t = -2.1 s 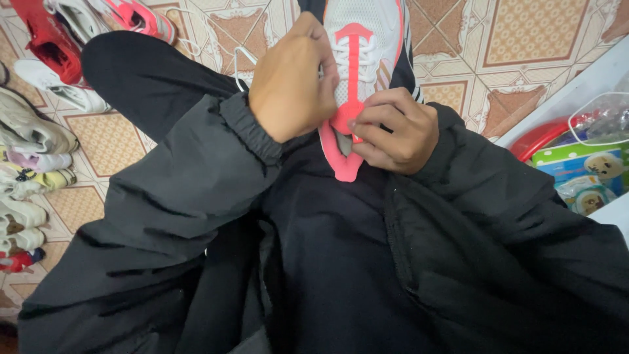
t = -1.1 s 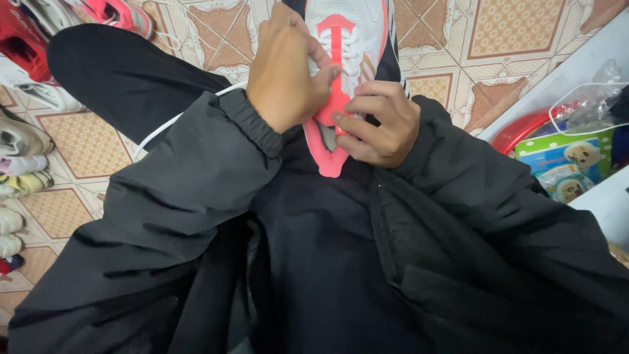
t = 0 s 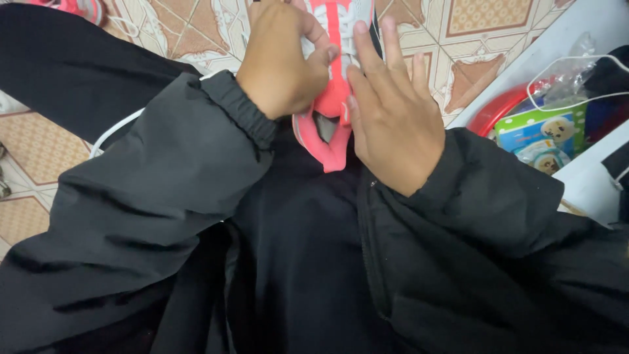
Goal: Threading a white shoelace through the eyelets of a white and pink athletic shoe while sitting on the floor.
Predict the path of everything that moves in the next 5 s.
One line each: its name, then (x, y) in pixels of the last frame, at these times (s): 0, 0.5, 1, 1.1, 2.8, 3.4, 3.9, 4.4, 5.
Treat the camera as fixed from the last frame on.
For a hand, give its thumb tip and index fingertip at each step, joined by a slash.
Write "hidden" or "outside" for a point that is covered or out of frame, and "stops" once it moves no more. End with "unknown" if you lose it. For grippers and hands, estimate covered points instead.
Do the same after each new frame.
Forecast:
white and pink athletic shoe: (336, 54) (329, 69) (341, 76) (341, 78) (306, 99) stops
white shoelace: (332, 41) (340, 38) (357, 50) (358, 52) (345, 89) (335, 93) (330, 91) (315, 89) (321, 87)
left hand: (327, 51)/(321, 55) (328, 52)/(317, 57) (344, 56)/(332, 62) (343, 55)/(330, 60) (268, 107)/(266, 106) (259, 102)/(263, 98) (254, 95)/(263, 83) (256, 71)/(258, 62) (259, 77)/(253, 74)
right hand: (349, 97)/(348, 65) (349, 96)/(342, 53) (353, 75)/(355, 54) (351, 71)/(352, 53) unknown

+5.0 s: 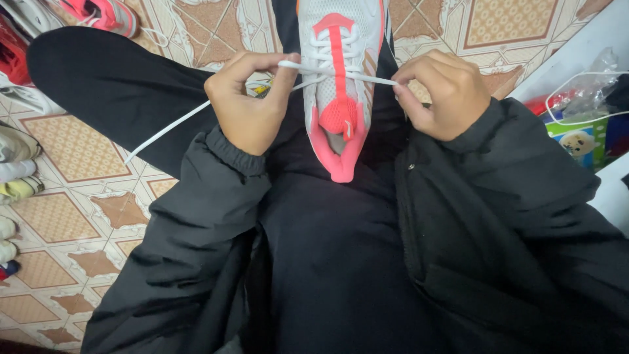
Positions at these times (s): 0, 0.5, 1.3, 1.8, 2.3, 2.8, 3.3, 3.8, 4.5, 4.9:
white shoelace: (349, 75) (349, 72) (353, 72) (356, 71) (356, 72) (356, 71) (356, 64) (454, 69) (407, 114) (379, 102)
left hand: (293, 61)/(287, 58) (292, 83)/(296, 66) (303, 75)/(297, 77) (314, 79)/(316, 60) (311, 94)/(310, 84) (290, 89)/(294, 95) (282, 57)/(279, 44) (414, 64)/(392, 85) (354, 153)/(344, 170) (284, 167)/(280, 185)
right hand: (402, 86)/(402, 81) (420, 85)/(422, 77) (440, 83)/(444, 81) (510, 64)/(517, 57) (516, 64)/(523, 56) (519, 62)/(522, 57) (533, 54)/(532, 42) outside (488, 76)/(503, 82) (531, 16)/(529, 12)

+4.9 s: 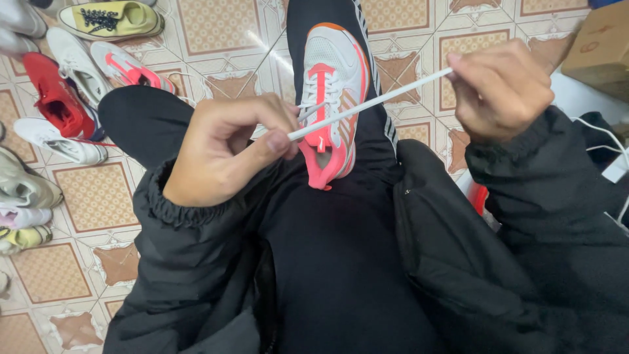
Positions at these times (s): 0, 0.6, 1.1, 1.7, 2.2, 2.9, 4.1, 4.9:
white and pink athletic shoe: (330, 100) (330, 100) (330, 100) (333, 89) (335, 89) (334, 91) (331, 95) (334, 83)
white shoelace: (354, 109) (334, 88) (301, 76) (316, 82) (321, 83) (328, 87) (324, 101) (325, 111)
left hand: (288, 140)/(285, 153) (233, 107)/(241, 125) (211, 88)/(210, 93) (324, 127)/(323, 118) (334, 118)/(334, 101) (343, 112)/(339, 99) (328, 126)/(327, 136) (259, 229)/(263, 228)
right hand: (455, 61)/(450, 56) (454, 61)/(452, 53) (368, 90)/(371, 80) (344, 100)/(349, 98) (351, 100)/(357, 100) (358, 100)/(361, 101) (358, 106)/(357, 96) (360, 96)/(358, 84)

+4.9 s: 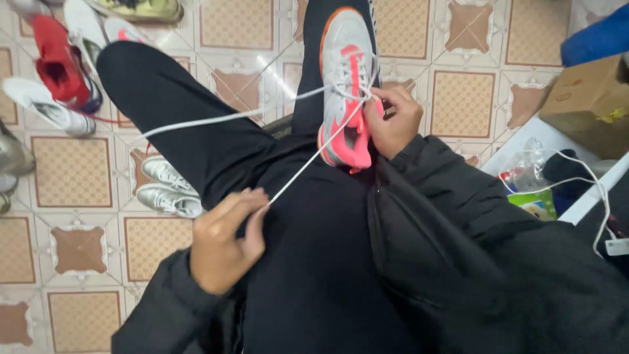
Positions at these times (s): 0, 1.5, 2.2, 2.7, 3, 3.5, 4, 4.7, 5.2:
white and pink athletic shoe: (348, 87) (349, 93) (347, 90) (358, 96) (356, 104) (340, 119) (333, 116) (338, 116) (340, 114)
white shoelace: (346, 98) (337, 122) (352, 98) (363, 88) (360, 93) (349, 102) (339, 113) (344, 109) (344, 108)
left hand: (266, 206)/(270, 206) (106, 337)/(119, 306) (259, 178)/(245, 141) (353, 89)/(355, 81) (358, 80)/(361, 70) (348, 93)/(340, 92) (329, 133)/(323, 120) (332, 123)/(331, 121) (337, 120)/(330, 119)
right hand: (370, 102)/(370, 90) (369, 101)/(371, 96) (366, 100)/(371, 95) (367, 103)/(372, 95) (360, 113)/(365, 95) (361, 105)/(357, 100) (363, 117)/(361, 112) (359, 110)/(366, 110) (350, 116)/(353, 104)

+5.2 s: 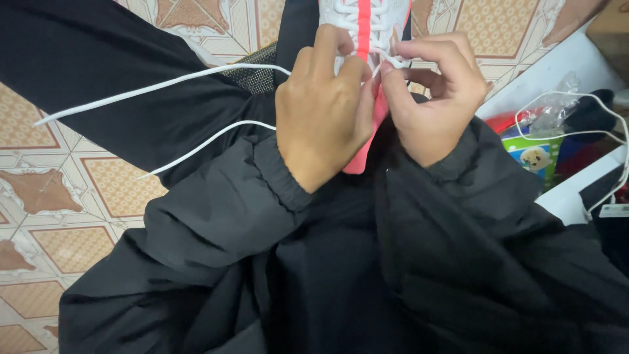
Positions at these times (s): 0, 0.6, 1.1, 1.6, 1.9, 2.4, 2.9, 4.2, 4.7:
white shoelace: (379, 53) (377, 53) (382, 48) (385, 43) (386, 43) (383, 46) (385, 50) (387, 60) (380, 75)
left hand: (366, 76)/(356, 74) (363, 74)/(354, 74) (364, 75)/(355, 71) (364, 79)/(357, 65) (364, 77)/(357, 71) (363, 77)/(357, 69) (363, 81)/(358, 70) (351, 101)/(350, 99) (319, 153)/(317, 150)
right hand: (386, 66)/(398, 50) (406, 74)/(401, 57) (420, 48)/(412, 30) (398, 39)/(402, 32) (402, 49)/(408, 31) (399, 42)/(399, 30) (417, 42)/(414, 37) (396, 80)/(410, 46) (393, 81)/(402, 49)

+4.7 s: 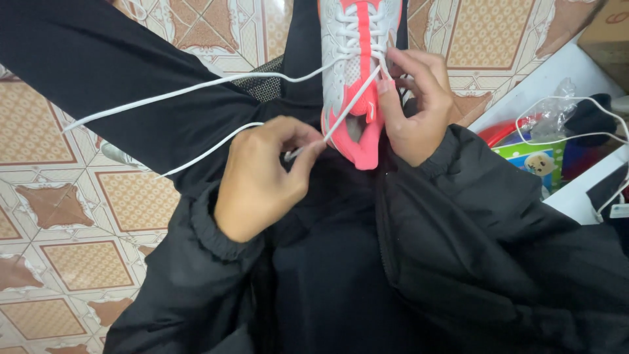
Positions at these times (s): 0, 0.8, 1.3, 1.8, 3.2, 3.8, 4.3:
white and pink athletic shoe: (359, 61) (350, 71) (345, 59) (358, 50) (336, 56) stops
white shoelace: (366, 74) (340, 71) (340, 71) (342, 61) (331, 165) (333, 114) (341, 78)
left hand: (315, 149)/(312, 146) outside (311, 71)/(300, 32) (316, 76)/(319, 83) (287, 211)/(290, 207) (300, 143)/(301, 128) (303, 127)/(294, 102)
right hand: (381, 84)/(388, 54) (361, 94)/(361, 71) (351, 98)/(369, 63) (365, 85)/(381, 59) (370, 134)/(381, 145) (363, 91)/(391, 108) (396, 29)/(399, 67)

